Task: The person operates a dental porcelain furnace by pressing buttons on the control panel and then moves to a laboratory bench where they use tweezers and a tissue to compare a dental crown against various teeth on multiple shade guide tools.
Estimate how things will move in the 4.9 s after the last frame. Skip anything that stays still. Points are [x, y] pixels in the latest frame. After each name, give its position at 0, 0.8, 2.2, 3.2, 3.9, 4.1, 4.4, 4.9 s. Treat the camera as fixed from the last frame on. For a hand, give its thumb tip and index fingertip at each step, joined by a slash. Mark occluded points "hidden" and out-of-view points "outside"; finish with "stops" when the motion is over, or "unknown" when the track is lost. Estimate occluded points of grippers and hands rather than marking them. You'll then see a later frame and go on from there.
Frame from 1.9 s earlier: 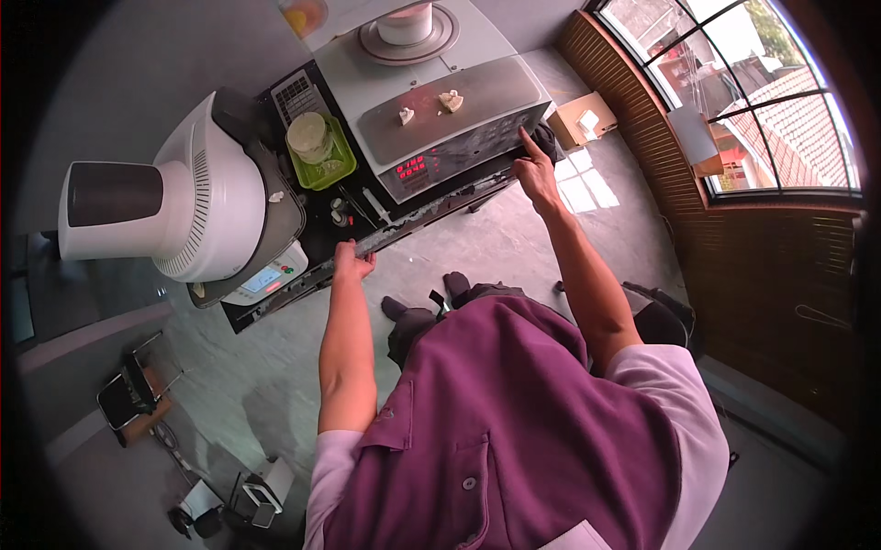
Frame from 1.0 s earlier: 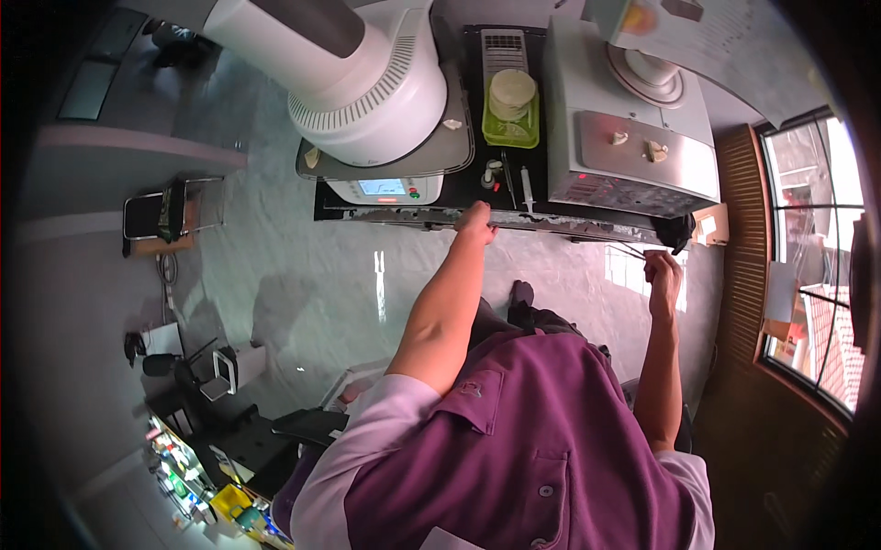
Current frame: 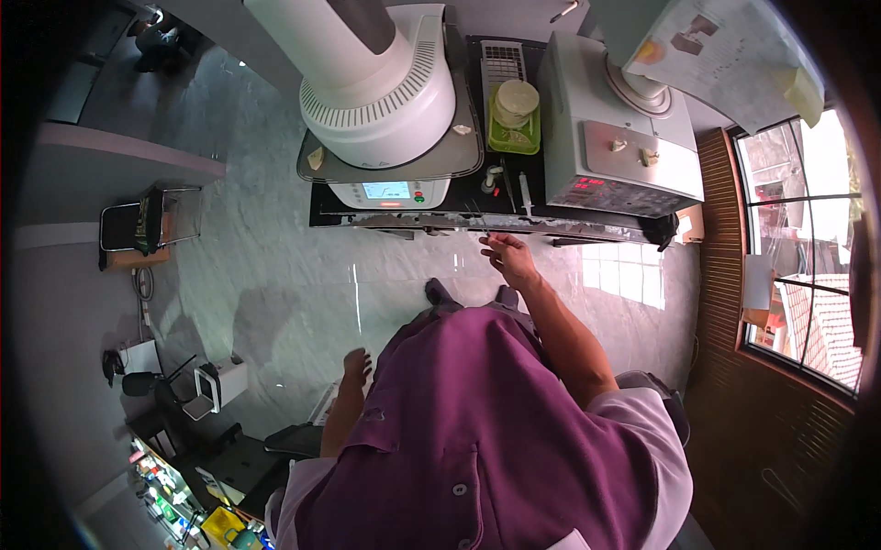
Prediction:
long metal tongs: [485, 239] [469, 198] stops
curved metal tweezers: [508, 184] [508, 184] [515, 192] [402, 291] [395, 297] [399, 298] [398, 299] [364, 292]
left hand: [363, 344]/[363, 344] [367, 488]/[317, 472] [437, 478]/[437, 484] [388, 250]/[393, 257] [377, 255]/[384, 261] [381, 256]/[388, 260] [379, 256]/[386, 261] [353, 252]/[359, 257]
right hand: [490, 236]/[488, 235] [481, 203]/[487, 203] [517, 204]/[523, 207] [503, 174]/[508, 168] [501, 176]/[497, 171] [499, 174]/[498, 167] [491, 186]/[491, 176] [498, 182]/[496, 178]

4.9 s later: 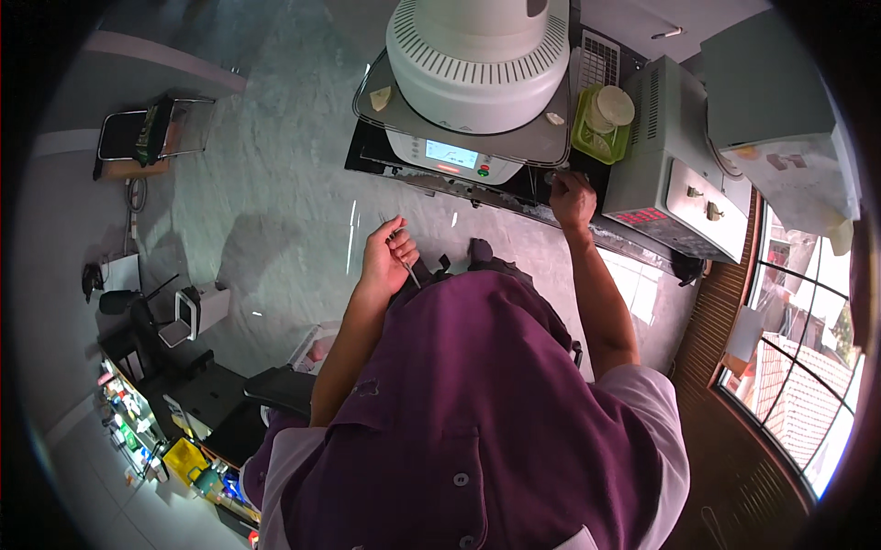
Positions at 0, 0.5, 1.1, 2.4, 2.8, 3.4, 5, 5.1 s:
curved metal tweezers: [405, 263] [312, 226] [230, 200] [115, 240] [103, 259] [106, 307] [123, 377] [124, 378]
black office chair: [135, 311] [135, 311] [135, 311] [135, 311] [135, 311] [135, 311] [154, 326] [156, 324]
left hand: [396, 213]/[402, 219] [288, 185]/[322, 183] [219, 194]/[226, 187] [114, 242]/[113, 240] [101, 263]/[101, 260] [104, 315]/[106, 314] [155, 340]/[162, 339] [155, 337]/[163, 337]
right hand: [558, 175]/[558, 170] [545, 203]/[547, 205] [236, 206]/[245, 214] [114, 238]/[121, 235] [103, 255]/[108, 250] [106, 304]/[108, 299] [124, 378]/[123, 376] [124, 378]/[123, 376]

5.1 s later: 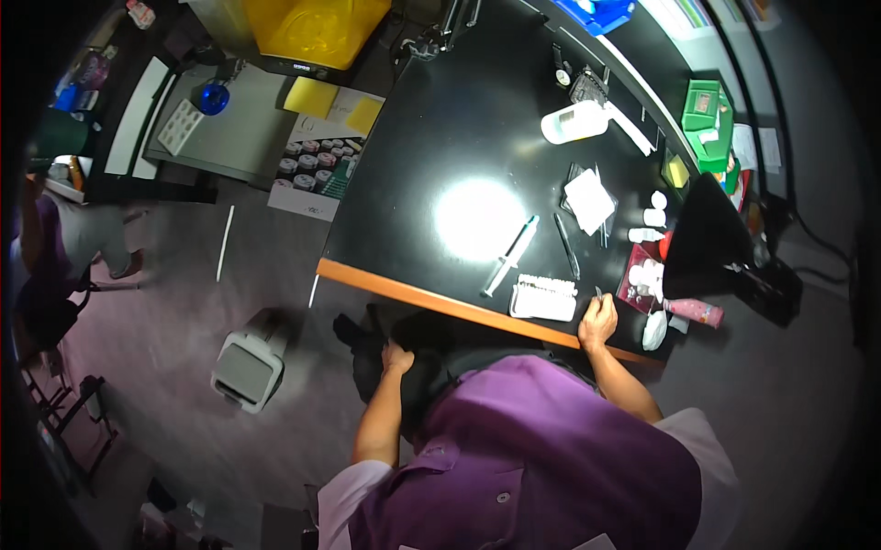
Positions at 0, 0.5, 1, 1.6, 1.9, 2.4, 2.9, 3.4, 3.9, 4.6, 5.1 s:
curved metal tweezers: [600, 297] [605, 304] [610, 299] [616, 261] [601, 251] [611, 261] [602, 272] stops
small dental crown: hidden hidden hidden hidden hidden hidden hidden hidden [596, 259] [600, 238] [603, 248]
left hand: [413, 343]/[398, 330] [415, 314]/[398, 302] [420, 288]/[405, 264] [468, 335]/[464, 326] [546, 326]/[552, 314] [608, 264]/[624, 239] [600, 261]/[602, 245] [598, 267]/[598, 254] [601, 263]/[599, 251] [608, 237]/[601, 233] [606, 254]/[604, 247]
right hand: [598, 296]/[601, 300] [599, 297]/[601, 304] [603, 294]/[604, 303] [621, 266]/[607, 274] [607, 255]/[591, 263] [622, 264]/[599, 272] [609, 272]/[590, 281] [604, 278]/[591, 286] [601, 280]/[593, 286] [605, 278]/[590, 276] [604, 278]/[589, 275]

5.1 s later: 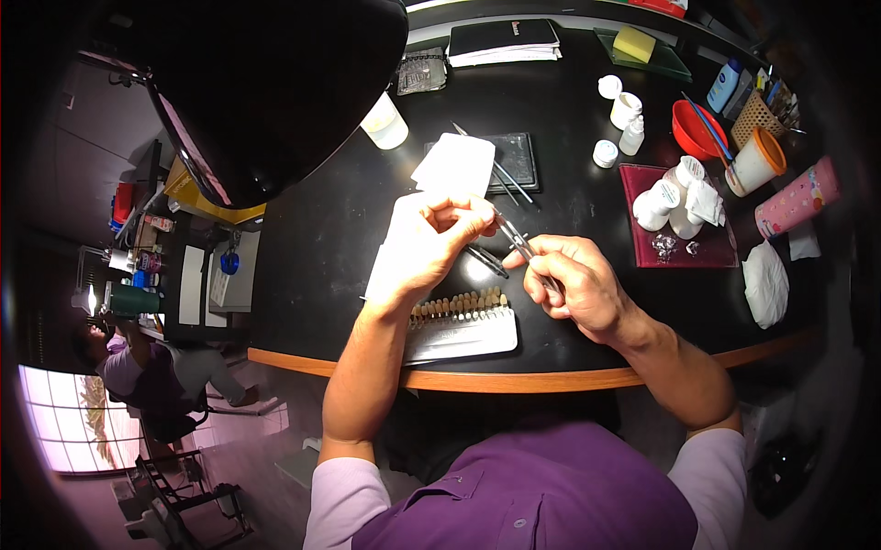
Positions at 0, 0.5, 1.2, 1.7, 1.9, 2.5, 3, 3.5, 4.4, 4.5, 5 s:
curved metal tweezers: [522, 245] [523, 244] [517, 246] [516, 249] [517, 249] [515, 247] [517, 247] [512, 246] [501, 253] [504, 249] [518, 231]
small dental crown: [485, 208] [486, 202] [517, 258] hidden hidden hidden hidden hidden hidden hidden hidden
left hand: [493, 213]/[493, 206] [484, 202]/[490, 202] [519, 256]/[511, 228] [519, 249]/[511, 232] [519, 249]/[515, 225] [519, 251]/[516, 208] [518, 250]/[520, 217] [517, 264]/[520, 213] [505, 265]/[507, 208] [486, 249]/[481, 188] [398, 324]/[379, 308]
right hand: [540, 252]/[511, 264] [543, 251]/[512, 263] [535, 261]/[521, 278] [531, 263]/[523, 282] [533, 262]/[526, 285] [532, 265]/[526, 285] [530, 262]/[531, 287] [529, 255]/[539, 277] [521, 264]/[525, 279] [523, 258]/[527, 270] [534, 244]/[543, 253]

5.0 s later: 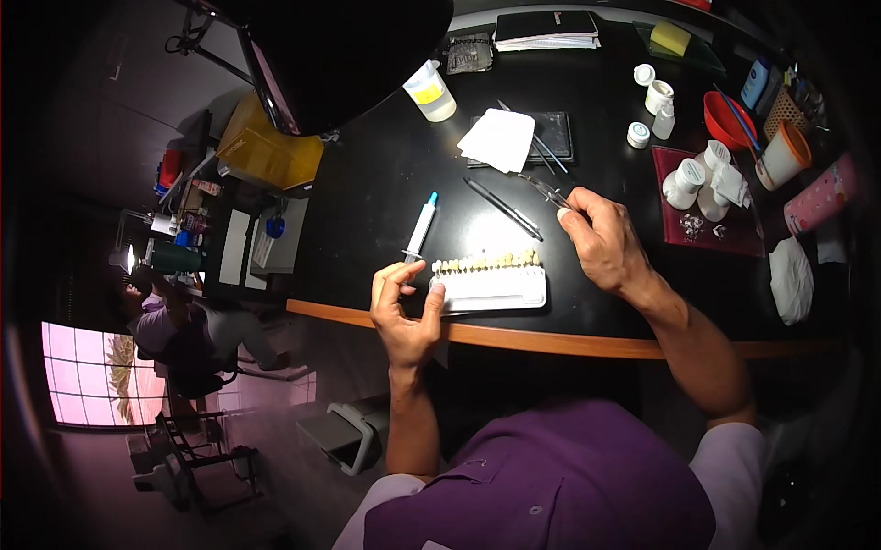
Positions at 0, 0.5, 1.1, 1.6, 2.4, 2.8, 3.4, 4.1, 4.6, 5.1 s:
curved metal tweezers: [553, 197] [531, 240] [557, 219] [578, 196] [616, 224] [602, 221] [604, 154] [614, 171] stops
white tooth shade guide: [489, 282] [486, 285] [495, 277] [504, 268] [510, 212] [486, 178] [499, 183] [516, 190] stops
clear gray tooth shade guide: [489, 287] [486, 290] [504, 284] [537, 286] [545, 272] [522, 265] [505, 269] stops
left hand: [436, 276]/[420, 259] [452, 293]/[435, 260] [461, 283]/[439, 243] [504, 301]/[492, 240] [487, 197]/[502, 168] [462, 167]/[468, 140] [473, 169]/[479, 142] [492, 209]/[502, 147] [471, 167]/[495, 143] [471, 155]/[491, 155]
right hand: [567, 209]/[577, 220] [529, 285]/[562, 261] [549, 275]/[575, 249] [580, 256]/[601, 236] [599, 268]/[617, 250] [575, 268]/[596, 249] [573, 161]/[583, 166] [581, 179]/[584, 178] [584, 173]/[586, 171] [580, 179]/[586, 179]

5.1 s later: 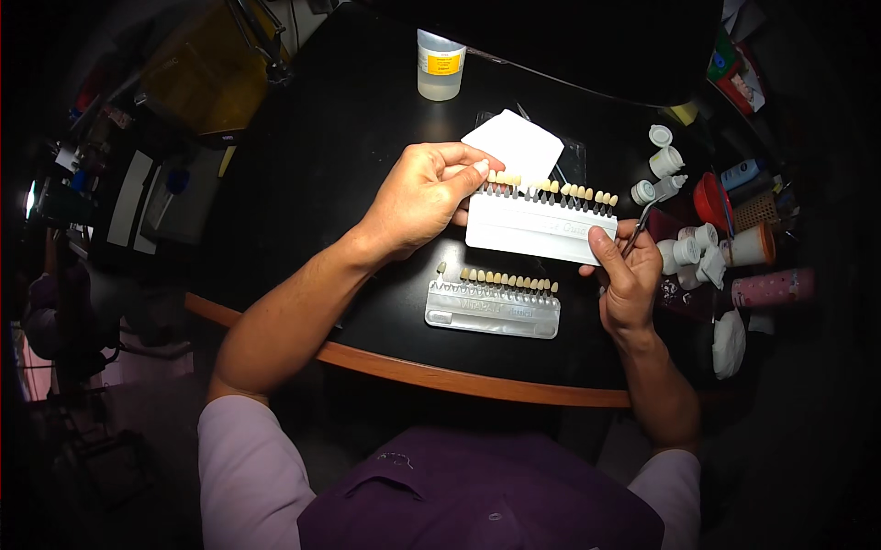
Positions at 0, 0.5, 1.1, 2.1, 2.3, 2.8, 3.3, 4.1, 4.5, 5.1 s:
curved metal tweezers: [637, 231] [637, 231] [641, 230] [630, 235] [627, 236] [631, 233] [628, 236] [621, 239] stops
small dental crown: [482, 166] [479, 161] [485, 174] [505, 196] [503, 197] [508, 192] [507, 200] stops
white tooth shade guide: [542, 221] [543, 223] [551, 217] [535, 236] [532, 237] [537, 232] [533, 236] [524, 243] stops
left hand: [490, 163]/[505, 168] [486, 157]/[506, 164] [489, 169]/[511, 170] [508, 201]/[512, 186] [507, 201]/[511, 191] [507, 204]/[513, 182] [506, 209]/[510, 186] [508, 211]/[511, 198] [510, 215]/[513, 192] [513, 225]/[519, 193]
right hand: [597, 228]/[599, 228] [601, 225]/[601, 224] [609, 222]/[607, 222] [591, 234]/[591, 234] [589, 236]/[588, 235] [593, 233]/[593, 233] [591, 235]/[591, 236] [582, 241]/[583, 241] stops

